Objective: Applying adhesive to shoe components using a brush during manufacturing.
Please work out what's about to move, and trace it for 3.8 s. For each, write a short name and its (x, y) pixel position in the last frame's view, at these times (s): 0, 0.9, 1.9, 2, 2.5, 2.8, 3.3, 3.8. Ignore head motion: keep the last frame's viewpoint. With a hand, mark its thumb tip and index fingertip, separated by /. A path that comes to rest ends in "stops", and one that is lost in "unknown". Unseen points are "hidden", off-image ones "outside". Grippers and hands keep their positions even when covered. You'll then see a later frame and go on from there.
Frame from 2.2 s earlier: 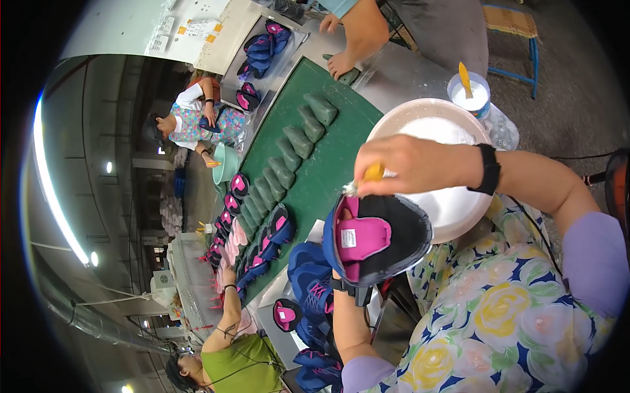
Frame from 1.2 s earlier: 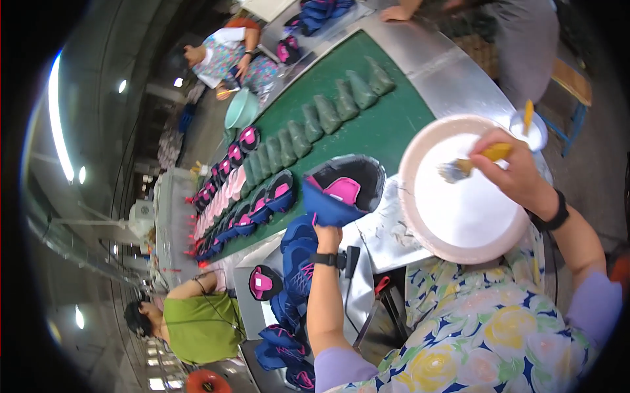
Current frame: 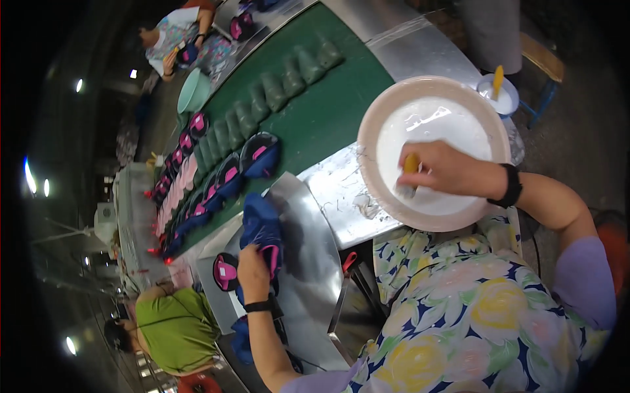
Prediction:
yellow-handled glue brush: (409, 173) (423, 88) (446, 117) (453, 121) (418, 150) (420, 129) (418, 138) (440, 151)
navy and pink shoe upper: (262, 231) (312, 189) (326, 151) (335, 169) (373, 183) (359, 182) (365, 204) (333, 192)
left hand: (263, 253)/(256, 246) (256, 175)/(238, 157) (300, 163)/(284, 144) (301, 167)/(308, 149) (365, 175)/(389, 173) (342, 171)/(363, 164) (314, 172)/(328, 158) (293, 182)/(290, 161)
right hand: (407, 180)/(413, 169) (419, 96)/(422, 82) (439, 122)/(447, 116) (448, 134)/(456, 118) (417, 175)/(425, 157) (412, 147)/(419, 134) (417, 155)/(424, 137) (430, 166)/(433, 151)

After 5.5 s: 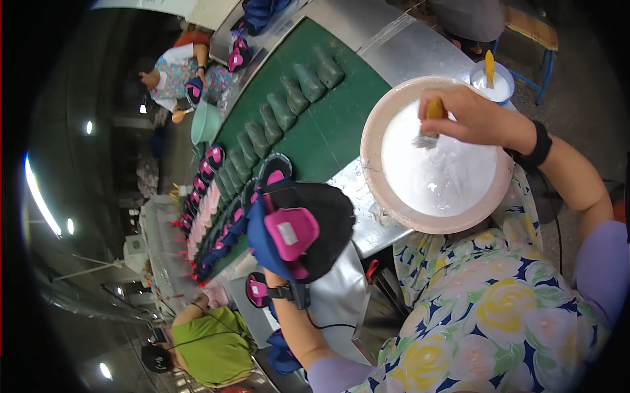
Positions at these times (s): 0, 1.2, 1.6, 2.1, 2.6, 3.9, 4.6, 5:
yellow-handled glue brush: (431, 120) (372, 199) (378, 183) (371, 183) (389, 164) (416, 117) (437, 109) (438, 125)
navy and pink shoe upper: (300, 232) (387, 212) (386, 199) (415, 219) (399, 192) (406, 198) (432, 183) (451, 154)
left hand: (277, 229)/(277, 213) (322, 203)/(322, 189) (337, 197)/(334, 179) (358, 189)/(378, 181) (360, 189)/(378, 184) (321, 187)/(326, 170) (322, 173)/(318, 150) (303, 166)/(295, 142)
right hand: (425, 131)/(429, 119) (385, 190)/(363, 188) (392, 176)/(378, 171) (383, 210)/(382, 186) (393, 185)/(398, 165) (413, 145)/(419, 132) (432, 126)/(435, 113) (426, 142)/(430, 129)

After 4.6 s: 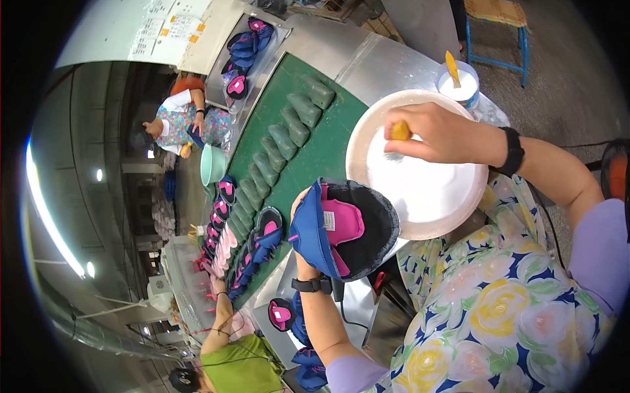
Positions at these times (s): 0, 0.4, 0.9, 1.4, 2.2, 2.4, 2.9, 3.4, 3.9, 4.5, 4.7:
yellow-handled glue brush: (398, 137) (396, 154) (376, 220) (408, 141) (407, 168) (400, 179) (401, 174) (395, 136) (364, 136) (373, 167) (370, 162)
navy and pink shoe upper: (344, 229) (344, 211) (301, 205) (271, 219) (264, 229) stops
navy and pink shoe upper: hidden hidden hidden (301, 318) (307, 302) (296, 287) (333, 261) (312, 255) (323, 209) (311, 210) (337, 226)
left hand: (314, 210)/(309, 189) (295, 207)/(286, 186) (296, 222)/(282, 210) (288, 230)/(282, 226) (316, 293)/(300, 292) (287, 295)/(280, 291) (328, 287)/(329, 272) (293, 257)/(290, 242) (318, 236)/(301, 226) (296, 228)/(278, 216) (295, 228)/(304, 214)
right hand: (395, 154)/(396, 141) (386, 173)/(390, 160) (376, 228)/(375, 212) (411, 135)/(411, 130) (407, 163)/(410, 158) (398, 179)/(402, 172) (399, 182)/(404, 173) (395, 154)/(396, 141) (349, 152)/(367, 134) (361, 172)/(377, 159) (371, 180)/(374, 161)

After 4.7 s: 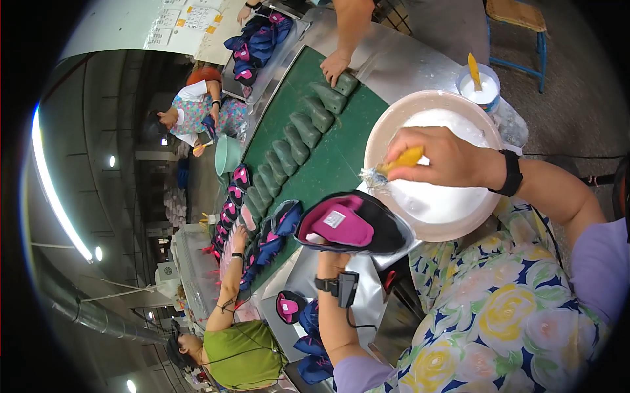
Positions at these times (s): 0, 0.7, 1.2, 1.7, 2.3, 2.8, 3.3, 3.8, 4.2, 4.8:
yellow-handled glue brush: (392, 165) (393, 176) (388, 175) (392, 194) (443, 151) (428, 173) (426, 172) (416, 200) (430, 176) (400, 124)
navy and pink shoe upper: (352, 224) (374, 227) (372, 239) (338, 222) (292, 210) stops
navy and pink shoe upper: hidden hidden hidden hidden (318, 323) (321, 318) (317, 290) (302, 289) (286, 255) (314, 246)
left hand: (311, 224)/(319, 211) (345, 228)/(359, 212) (348, 241)/(340, 224) (331, 232)/(312, 221) (290, 239)/(275, 236) (336, 311)/(317, 305) (338, 271)/(335, 259) (294, 286)/(287, 271) (267, 268)/(255, 252) unknown
right hand: (392, 183)/(396, 163) (384, 189)/(392, 175) (393, 196)/(395, 180) (394, 209)/(396, 197) (440, 138)/(441, 136) (425, 172)/(429, 165) (421, 180)/(426, 167) (418, 209)/(420, 195) (433, 182)/(432, 170) (386, 140)/(399, 120)

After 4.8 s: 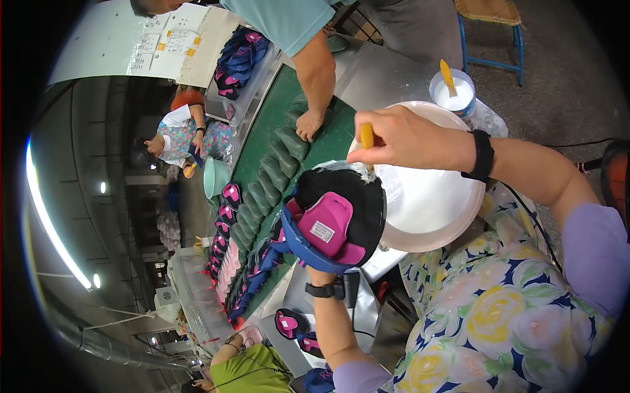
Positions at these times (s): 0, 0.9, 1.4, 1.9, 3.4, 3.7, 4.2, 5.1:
yellow-handled glue brush: (367, 147) (357, 206) (365, 190) (372, 203) (367, 142) (393, 152) (409, 153) (341, 175)
navy and pink shoe upper: (301, 267) (349, 244) (355, 232) (350, 245) (291, 235) (283, 220) (274, 237) (274, 237)
navy and pink shoe upper: (321, 286) (321, 286) (321, 286) (321, 286) (321, 286) (321, 286) (321, 286) (343, 246)
right hand: (355, 164)/(366, 143) (365, 229)/(365, 209) (361, 208)/(367, 192) (372, 218)/(376, 202) (376, 156)/(369, 150) (400, 155)/(397, 150) (408, 152)/(406, 143) (340, 191)/(342, 171)

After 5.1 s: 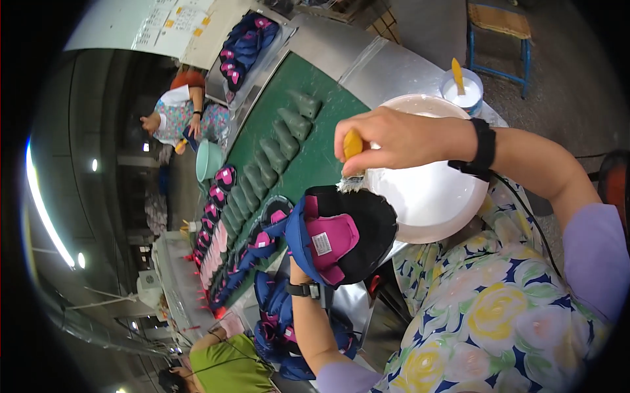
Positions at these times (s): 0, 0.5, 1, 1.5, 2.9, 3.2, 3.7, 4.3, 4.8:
yellow-handled glue brush: (351, 157) (375, 167) (371, 166) (359, 192) (375, 227) (418, 145) (433, 137) (412, 164) (390, 180)
navy and pink shoe upper: (341, 236) (325, 208) (328, 226) (353, 230) (322, 228) (305, 213) (272, 215) stops
navy and pink shoe upper: hidden hidden hidden hidden hidden (264, 286) (264, 286) (301, 258) (336, 251)
left hand: (303, 228)/(312, 205) (313, 221)/(283, 213) (293, 236)/(302, 217) (345, 231)/(350, 214) (292, 235)/(282, 220) (300, 226)/(287, 218) (269, 246)/(245, 246) (300, 277)/(299, 267) (337, 271)/(339, 256)
right hand: (349, 174)/(352, 154) (361, 165)/(381, 155) (369, 175)/(377, 156) (360, 210)/(364, 192) (376, 237)/(375, 222) (419, 140)/(421, 132) (428, 113)/(432, 118) (410, 144)/(412, 143) (392, 187)/(394, 179)

